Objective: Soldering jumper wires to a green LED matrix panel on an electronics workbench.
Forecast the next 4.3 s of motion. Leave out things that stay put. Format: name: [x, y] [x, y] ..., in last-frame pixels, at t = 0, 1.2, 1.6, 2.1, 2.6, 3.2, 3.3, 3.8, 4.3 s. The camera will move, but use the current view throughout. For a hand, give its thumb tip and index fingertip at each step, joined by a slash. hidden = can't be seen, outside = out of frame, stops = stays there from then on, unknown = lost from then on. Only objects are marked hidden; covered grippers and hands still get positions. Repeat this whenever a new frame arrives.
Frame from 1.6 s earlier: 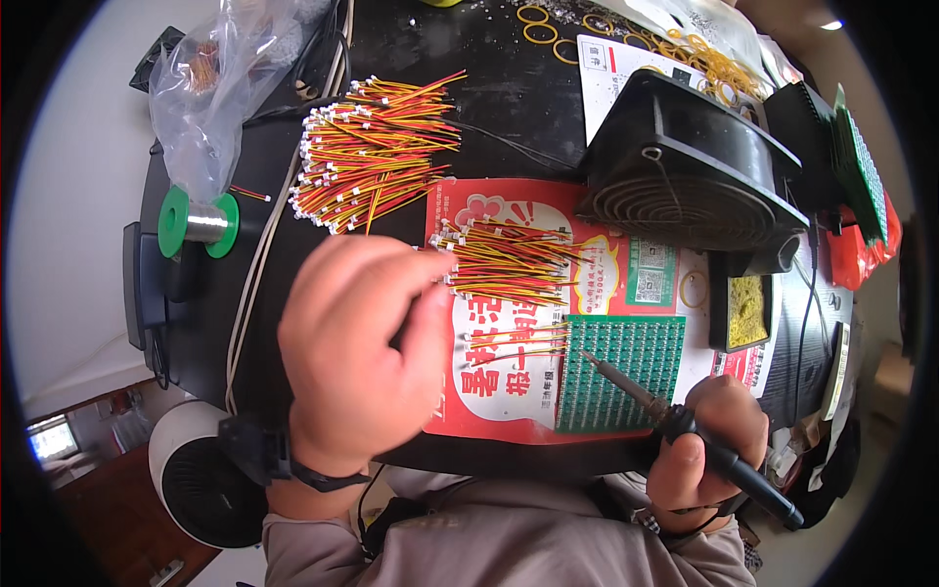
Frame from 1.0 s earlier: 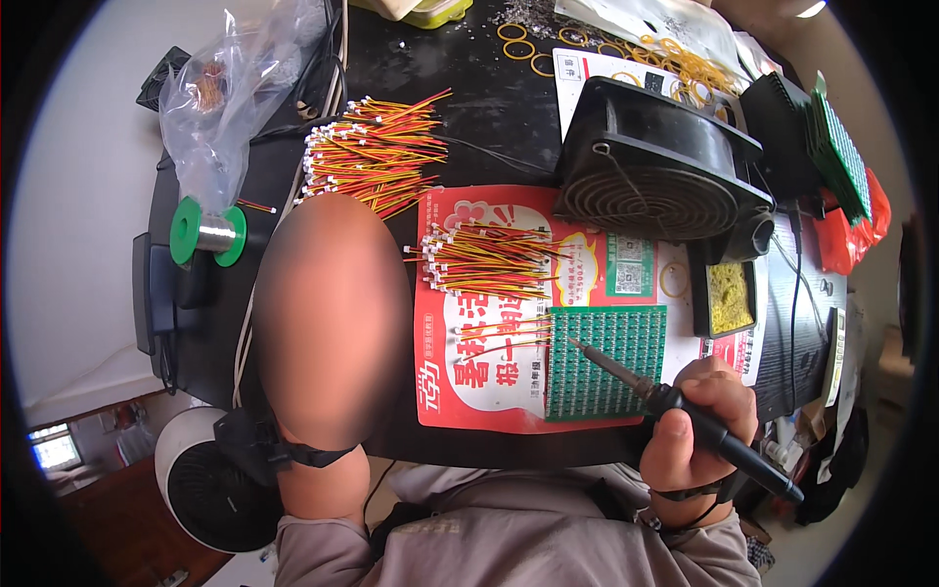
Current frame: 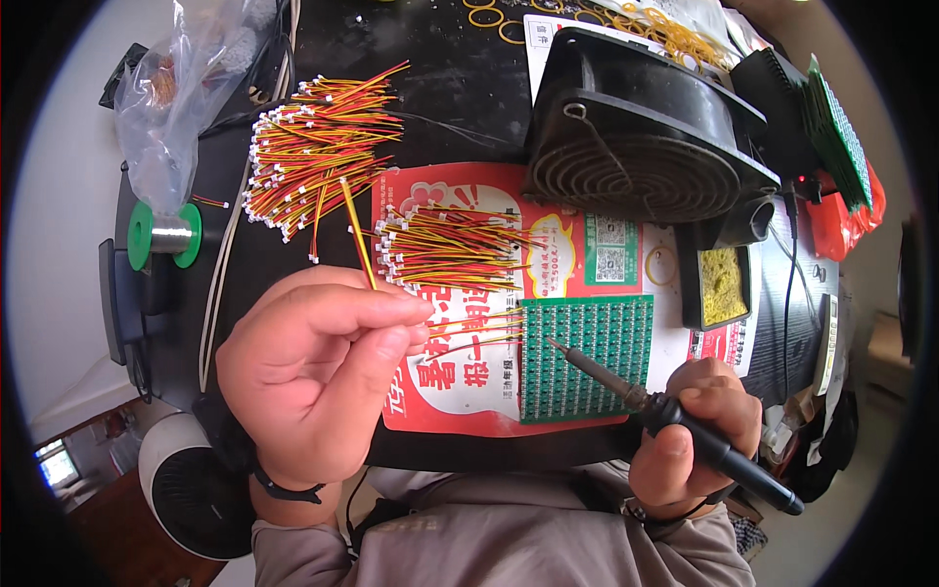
black soldering iron: [675, 421] [662, 421] [653, 423] [642, 422] stops
red and yellow jumper wire: [359, 242] [525, 363] [517, 353] stops
left hand: [383, 322]/[400, 307] [484, 381]/[505, 362] [486, 373]/[499, 354] unknown
right hand: [645, 432]/[692, 394] [621, 438]/[676, 397] [610, 437]/[665, 398] [603, 435]/[658, 397] [600, 437]/[654, 397] [607, 442]/[665, 401] [605, 440]/[662, 401] [601, 437]/[657, 398] [598, 438]/[654, 400]

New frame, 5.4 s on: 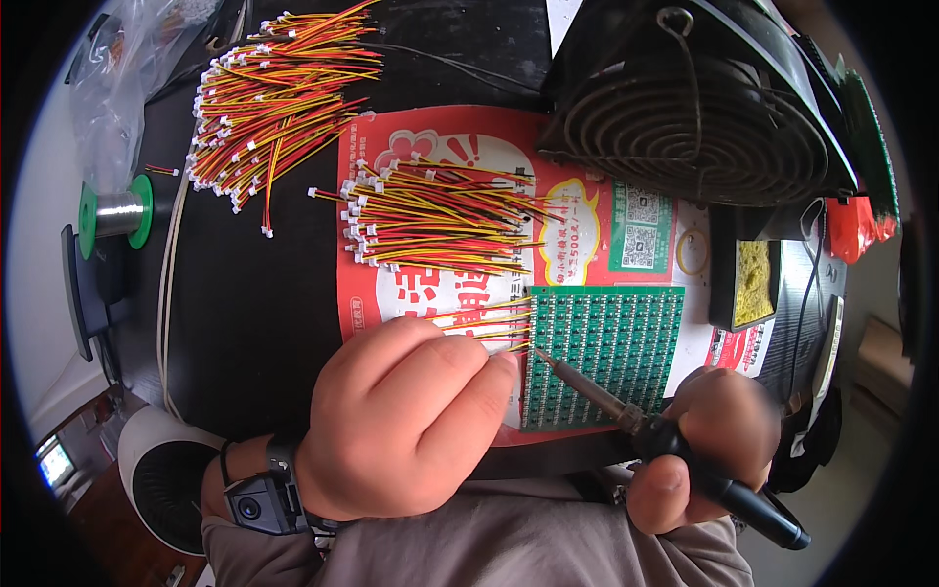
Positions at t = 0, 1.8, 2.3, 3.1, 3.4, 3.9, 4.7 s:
black soldering iron: [672, 445] [675, 449] [688, 442] [692, 446] [692, 445] [686, 445] [678, 449]
red and yellow jumper wire: [271, 188] [271, 188] [271, 188] [218, 176] [278, 214] [516, 400] [525, 379]
left hand: [472, 375]/[496, 363] [479, 374]/[506, 358] [336, 261]/[313, 228] [211, 224]/[208, 195] [303, 253]/[298, 230] [477, 379]/[498, 374] [480, 384]/[505, 368]
right hand: [626, 466]/[689, 419] [625, 475]/[702, 426] [652, 457]/[707, 418] [662, 445]/[706, 411] [661, 449]/[707, 416] [649, 449]/[704, 413] [635, 463]/[694, 422]

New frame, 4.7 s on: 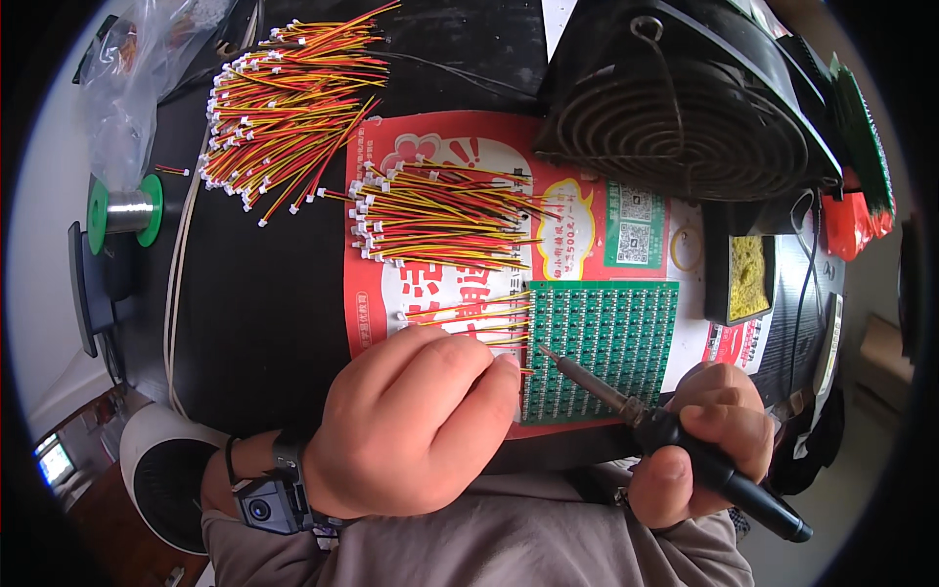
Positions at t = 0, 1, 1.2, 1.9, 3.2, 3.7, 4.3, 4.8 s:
red and yellow jumper wire: [524, 371] [518, 354] [519, 353] [521, 353] [520, 353] [521, 353] [522, 352] [518, 360]

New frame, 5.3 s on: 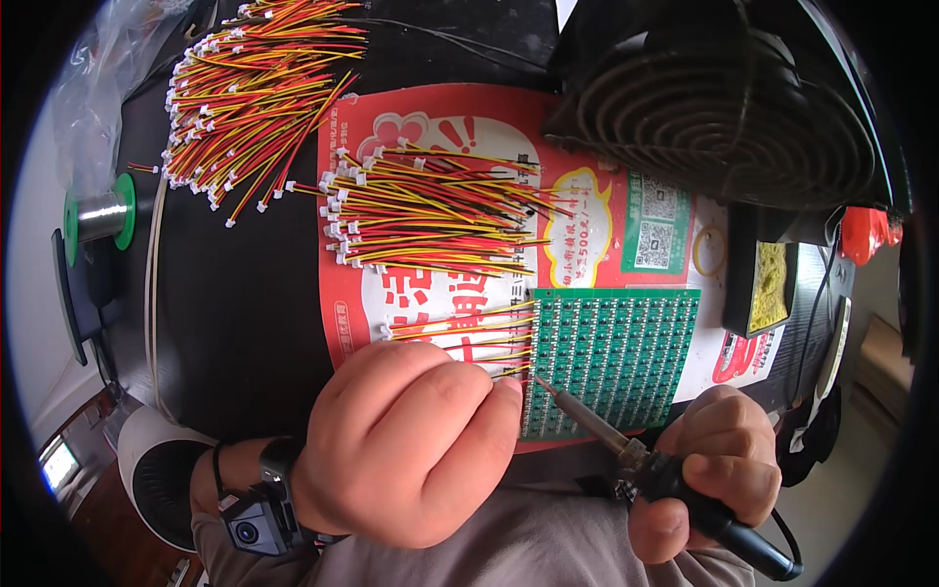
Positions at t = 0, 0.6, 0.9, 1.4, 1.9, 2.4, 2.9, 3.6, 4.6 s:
black soldering iron: [669, 480] [666, 475] [668, 476] [668, 476] [676, 479] [700, 460] [831, 436] [778, 461] [684, 492]
red and yellow jumper wire: [514, 371] [515, 370] [517, 370] [519, 369] [519, 369] [461, 377] stops
red and yellow jumper wire: hidden hidden hidden hidden hidden hidden hidden [396, 421] [500, 439]
left hand: [475, 396]/[501, 386] [466, 389]/[495, 381] [464, 394]/[501, 379] [464, 394]/[501, 379] [467, 395]/[502, 377] [356, 286]/[360, 269] [345, 264]/[341, 263] [372, 363]/[411, 367] [461, 408]/[486, 402]
right hand: [626, 514]/[690, 459] [621, 514]/[687, 459] [622, 516]/[688, 460] [628, 518]/[694, 462] [651, 524]/[703, 459] [668, 506]/[744, 447] [811, 492]/[851, 428] [762, 519]/[814, 421] [649, 531]/[709, 464]

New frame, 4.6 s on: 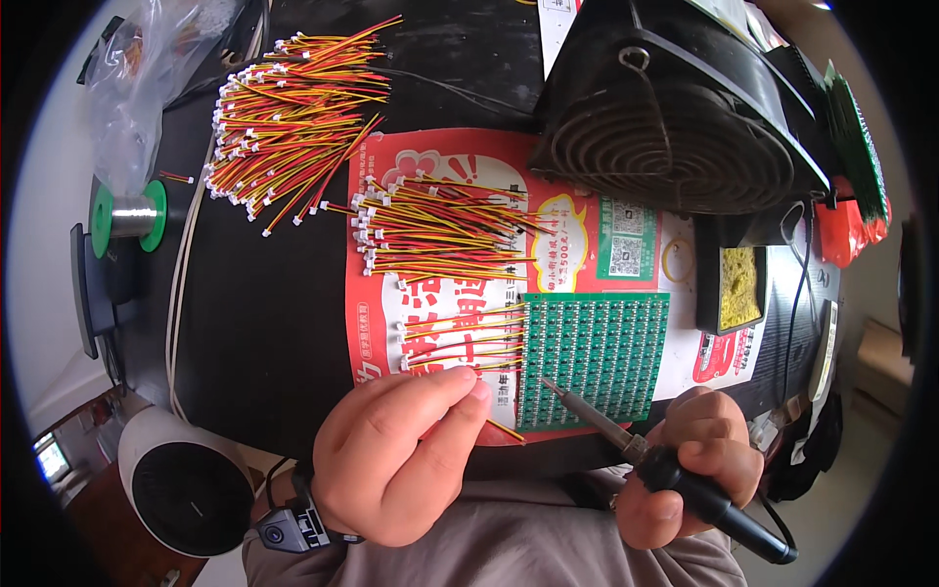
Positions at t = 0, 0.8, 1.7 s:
black soldering iron: [666, 473] [640, 469] [639, 463]
red and yellow jumper wire: [496, 426] [515, 386] [517, 375]
left hand: [462, 401]/[484, 389] [480, 407]/[499, 384] [481, 407]/[505, 376]
right hand: [636, 511]/[689, 446] [612, 502]/[664, 443] [605, 498]/[662, 439]

